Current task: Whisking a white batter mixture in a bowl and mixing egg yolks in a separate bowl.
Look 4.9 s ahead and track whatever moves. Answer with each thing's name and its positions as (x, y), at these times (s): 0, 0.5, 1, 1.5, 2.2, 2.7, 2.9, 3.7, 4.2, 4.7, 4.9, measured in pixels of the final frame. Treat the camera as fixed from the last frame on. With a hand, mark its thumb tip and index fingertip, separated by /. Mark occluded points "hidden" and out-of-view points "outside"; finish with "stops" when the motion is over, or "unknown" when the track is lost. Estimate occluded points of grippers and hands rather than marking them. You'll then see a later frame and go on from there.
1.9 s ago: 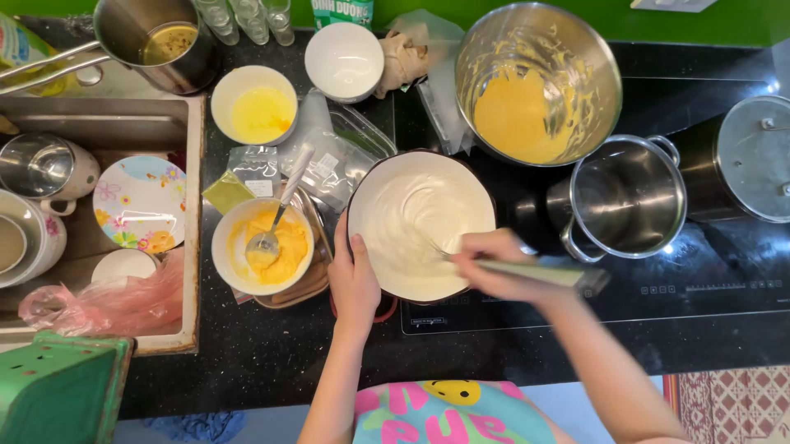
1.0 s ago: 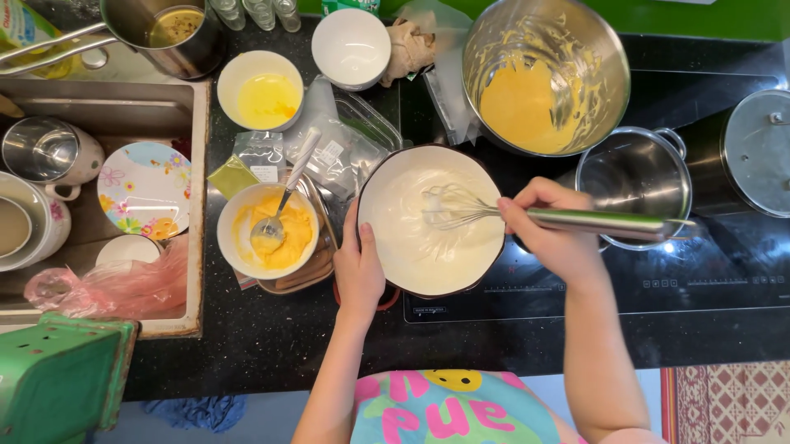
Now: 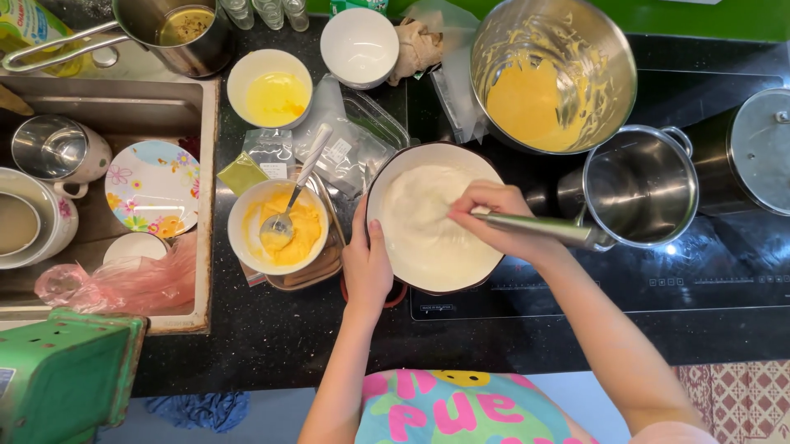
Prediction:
metal balloon whisk: (496, 220) (503, 233) (521, 227) (528, 241) (528, 239) (504, 247) (492, 275) (498, 304) (508, 284) (483, 281) (501, 243)
right hand: (454, 214)/(463, 211) (460, 235)/(472, 236) (480, 212)/(483, 214) (492, 232)/(494, 237) (462, 250)/(464, 253) (456, 254)/(463, 253) (453, 251)/(460, 254) (475, 272)/(486, 278) (474, 254)/(480, 256) (458, 244)/(457, 245) (469, 217)/(470, 223)

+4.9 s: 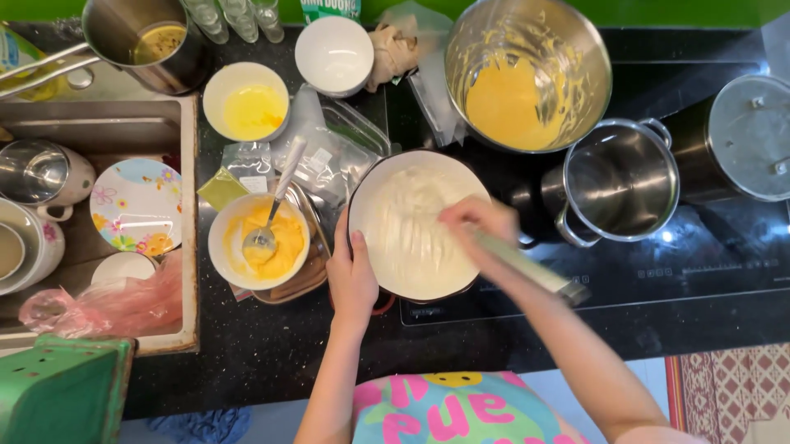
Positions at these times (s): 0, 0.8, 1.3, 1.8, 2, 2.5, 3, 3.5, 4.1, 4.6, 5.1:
metal balloon whisk: (484, 242) (510, 220) (521, 231) (511, 250) (499, 286) (477, 249) (486, 194) (500, 231) (587, 249) (503, 222) (474, 237)
right hand: (451, 217)/(452, 223) (462, 226)/(467, 234) (461, 244)/(467, 249) (453, 264)/(465, 271) (453, 273)/(469, 278) (427, 238)/(440, 246) (453, 190)/(462, 202) (454, 246)/(466, 255) (561, 216)/(546, 223) (474, 208)/(472, 212) (453, 218)/(446, 216)

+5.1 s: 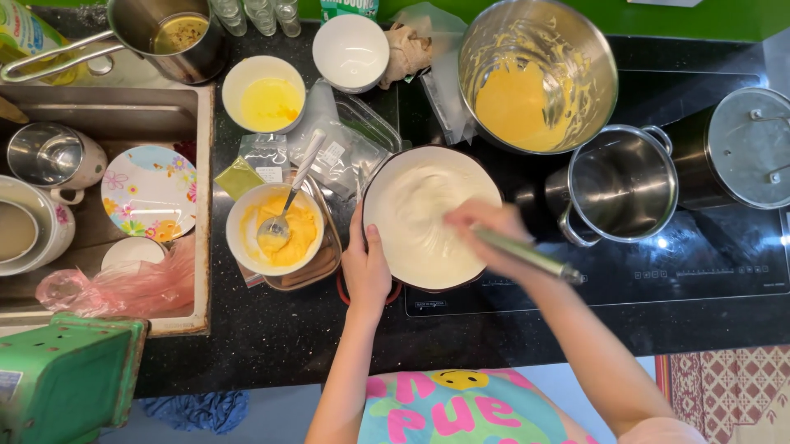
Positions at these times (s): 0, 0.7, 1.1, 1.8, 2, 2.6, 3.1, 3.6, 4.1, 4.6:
metal balloon whisk: (486, 237) (487, 265) (508, 255) (516, 242) (521, 240) (492, 251) (514, 233) (516, 240) (520, 249) (531, 237)
right hand: (466, 217)/(459, 214) (464, 243)/(458, 245) (471, 253)/(464, 257) (491, 226)/(483, 231) (481, 243)/(472, 248) (473, 220)/(464, 220) (493, 213)/(484, 217) (472, 247)/(471, 255) (473, 255)/(467, 262) (477, 247)/(471, 255)

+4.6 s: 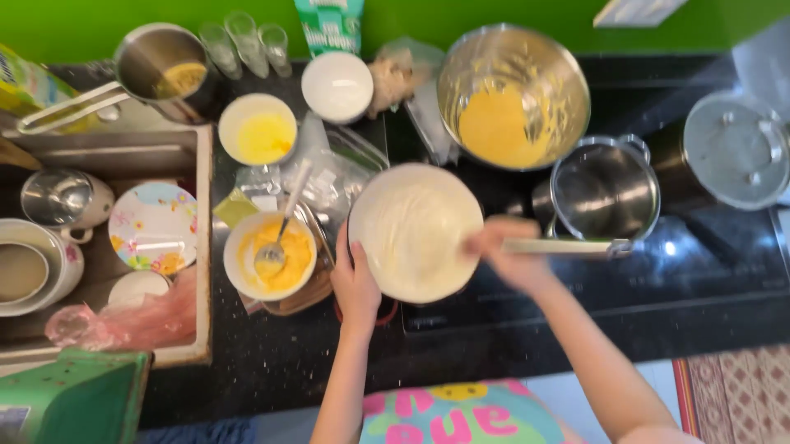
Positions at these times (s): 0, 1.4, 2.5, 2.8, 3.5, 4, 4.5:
metal balloon whisk: (511, 245) (496, 196) (503, 220) (538, 234) (570, 242) (576, 247) (501, 228)
right hand: (461, 259)/(457, 267) (459, 216)/(457, 223) (459, 243)/(462, 249) (507, 222)/(493, 224) (568, 221)/(544, 221) (573, 220)/(551, 220) (474, 214)/(470, 218)

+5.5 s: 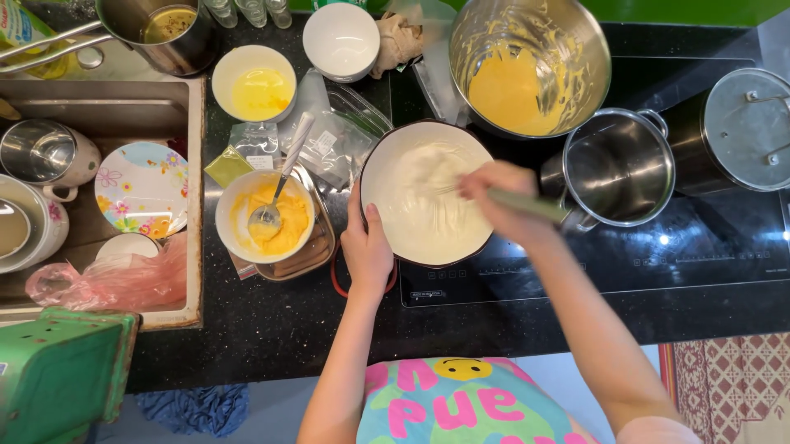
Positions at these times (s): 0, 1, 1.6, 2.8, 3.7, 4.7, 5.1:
metal balloon whisk: (496, 196) (497, 229) (504, 211) (520, 218) (507, 257) (513, 215) (494, 240)
right hand: (467, 181)/(460, 187) (461, 217)/(459, 226) (464, 208)/(463, 215) (491, 197)/(483, 197) (478, 240)/(472, 242) (489, 198)/(478, 201) (460, 232)/(452, 240)

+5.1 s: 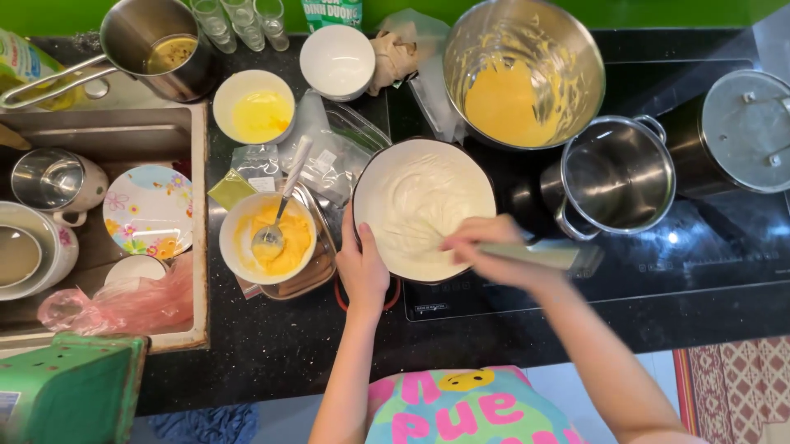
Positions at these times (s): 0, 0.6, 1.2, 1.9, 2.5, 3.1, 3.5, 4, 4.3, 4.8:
metal balloon whisk: (489, 249) (479, 236) (525, 191) (515, 210) stops
green Vinamilk milk pouch: (333, 12) (333, 12) (333, 12) (333, 12) (333, 12) (326, 7) outside (476, 133) (534, 241) (537, 245)
left hand: (364, 222)/(352, 200) (372, 221)/(358, 198) (371, 223)/(350, 213) (372, 228)/(354, 188) (348, 97)/(320, 75) (324, 63)/(292, 45) (320, 72)/(286, 56) (435, 179)/(364, 115) (504, 273)/(468, 220) (516, 265)/(513, 244)
right hand: (454, 243)/(447, 251) (438, 230)/(439, 233) (497, 185)/(503, 207) (424, 209)/(406, 184) (368, 40)/(368, 25) outside outside (551, 92)/(555, 84) (604, 226)/(606, 221) (566, 199)/(569, 190)

